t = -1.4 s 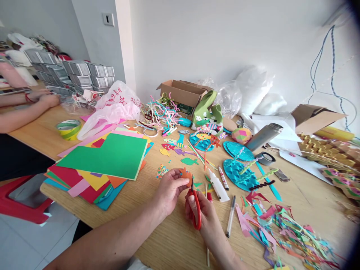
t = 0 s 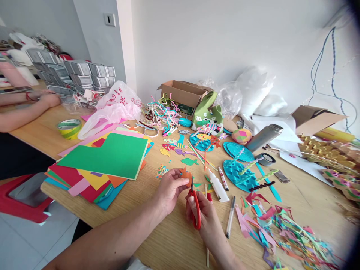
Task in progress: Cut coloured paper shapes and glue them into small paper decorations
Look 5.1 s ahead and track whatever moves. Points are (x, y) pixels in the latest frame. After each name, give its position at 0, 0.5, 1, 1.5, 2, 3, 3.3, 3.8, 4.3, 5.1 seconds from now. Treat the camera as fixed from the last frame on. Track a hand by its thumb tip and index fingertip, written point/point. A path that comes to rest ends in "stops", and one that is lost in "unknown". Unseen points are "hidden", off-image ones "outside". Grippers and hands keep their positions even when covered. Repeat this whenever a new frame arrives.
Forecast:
red-handled scissors: (195, 205) (195, 206) (195, 206) (195, 206) (196, 206) (212, 198) (212, 198) (213, 199) (216, 198) (216, 198)
small orange paper cutout: (186, 177) (186, 177) (187, 177) (187, 177) (186, 176) (195, 193) stops
left hand: (191, 181)/(185, 172) (191, 182)/(186, 173) (192, 182)/(186, 172) (192, 182)/(185, 172) (191, 180)/(185, 171) (202, 194)/(197, 192) (201, 191)/(195, 190) (200, 193)/(195, 191) (196, 195)/(194, 193) (197, 195)/(195, 192)
right hand: (191, 195)/(191, 206) (191, 194)/(191, 206) (189, 196)/(191, 206) (190, 195)/(191, 205) (191, 195)/(191, 205) (199, 193)/(205, 192) (198, 194)/(204, 193) (199, 194)/(204, 192) stops

